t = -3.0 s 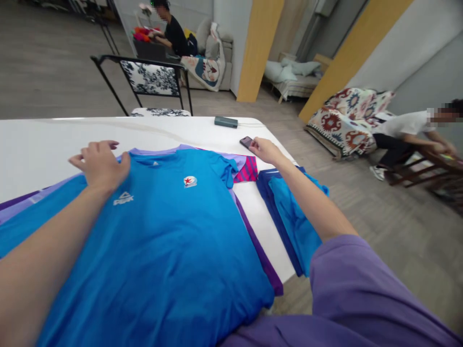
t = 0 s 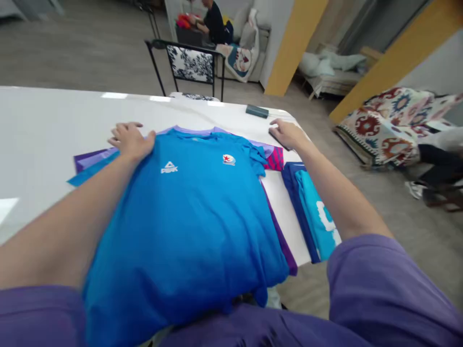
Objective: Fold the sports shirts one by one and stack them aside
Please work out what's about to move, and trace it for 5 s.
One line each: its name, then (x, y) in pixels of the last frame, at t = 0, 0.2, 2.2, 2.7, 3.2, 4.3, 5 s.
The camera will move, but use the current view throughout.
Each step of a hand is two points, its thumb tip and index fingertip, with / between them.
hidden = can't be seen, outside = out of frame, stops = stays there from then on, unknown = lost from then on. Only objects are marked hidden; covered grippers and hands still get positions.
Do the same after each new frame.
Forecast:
turquoise T-shirt with green PEAK logo: (320, 212) (320, 212) hidden hidden (189, 223) stops
royal navy polo shirt: (297, 207) (297, 207) (297, 207) (297, 207) (297, 207) (316, 215) (342, 215)
left hand: (155, 132)/(142, 128) (212, 135)/(207, 131) unknown
right hand: (271, 131)/(272, 127) (327, 164)/(332, 165) unknown

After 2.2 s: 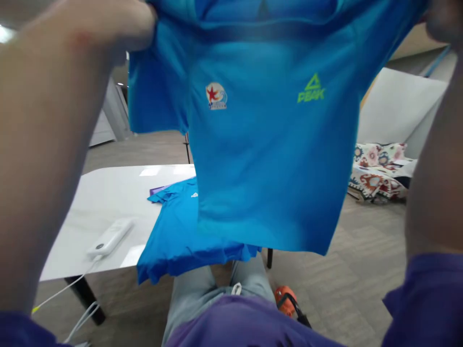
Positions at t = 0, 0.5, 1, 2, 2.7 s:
royal navy polo shirt: (270, 207) (270, 207) (270, 207) (289, 211) (293, 199)

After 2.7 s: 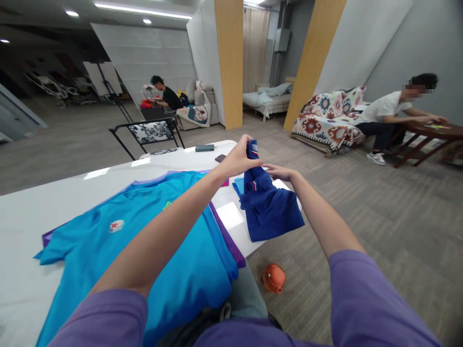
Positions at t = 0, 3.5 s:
royal navy polo shirt: (268, 200) (148, 263)
left hand: (262, 164)/(253, 147) (93, 188)/(79, 193)
right hand: (262, 176)/(259, 170) (184, 156)/(189, 154)

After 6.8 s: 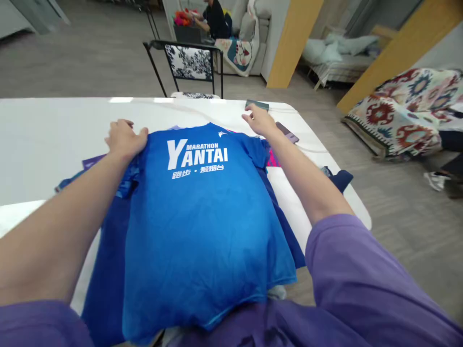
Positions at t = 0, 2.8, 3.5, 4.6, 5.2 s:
purple shirt with pink-striped sleeve: (273, 158) (273, 158) (273, 158) (247, 151) (190, 128)
royal navy polo shirt: (109, 260) (109, 260) (109, 260) (207, 272) (167, 223)
blue Yantai Marathon T-shirt: (203, 222) (203, 222) (203, 222) (239, 192) (180, 163)
dark navy T-shirt with patterned shoulders: (338, 179) (154, 211) (202, 232) (171, 197) (101, 165)

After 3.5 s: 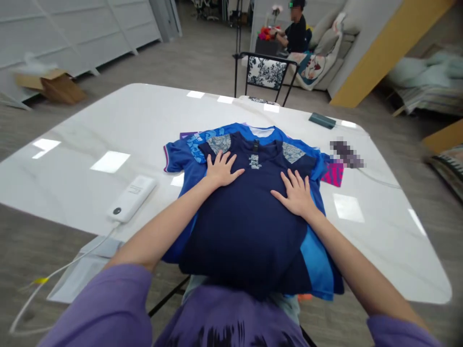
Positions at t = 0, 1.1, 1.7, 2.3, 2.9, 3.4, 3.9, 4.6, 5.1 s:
smartphone: (347, 154) (347, 154) (347, 154) (347, 154) (347, 154) (347, 154) (347, 154) (338, 169) (338, 170)
purple shirt with pink-striped sleeve: (333, 173) (307, 160) (256, 128) (237, 120) (231, 126) (228, 123) stops
royal navy polo shirt: (181, 231) (238, 252) (212, 199) (188, 189) (169, 191) (176, 182) hidden hidden hidden
blue Yantai Marathon T-shirt: (315, 260) (282, 195) (232, 152) (207, 146) (173, 171) (169, 159) hidden hidden hidden
dark navy T-shirt with patterned shoulders: (246, 217) (229, 179) (186, 141) (165, 126) (143, 130) (123, 122) (123, 122) hidden hidden
left hand: (245, 168)/(238, 156) (225, 147)/(216, 136) (181, 116)/(174, 111) (159, 119)/(143, 115) (138, 128)/(129, 120) (183, 112)/(182, 107) (233, 119)/(228, 102) (257, 148)/(248, 136) (257, 148)/(248, 137)
right hand: (273, 192)/(281, 173) (236, 179)/(244, 161) (187, 136)/(199, 125) (162, 128)/(177, 121) (145, 141)/(161, 130) (307, 161)/(316, 147) (351, 168)/(377, 163) (347, 181)/(359, 175) (345, 181)/(355, 174)

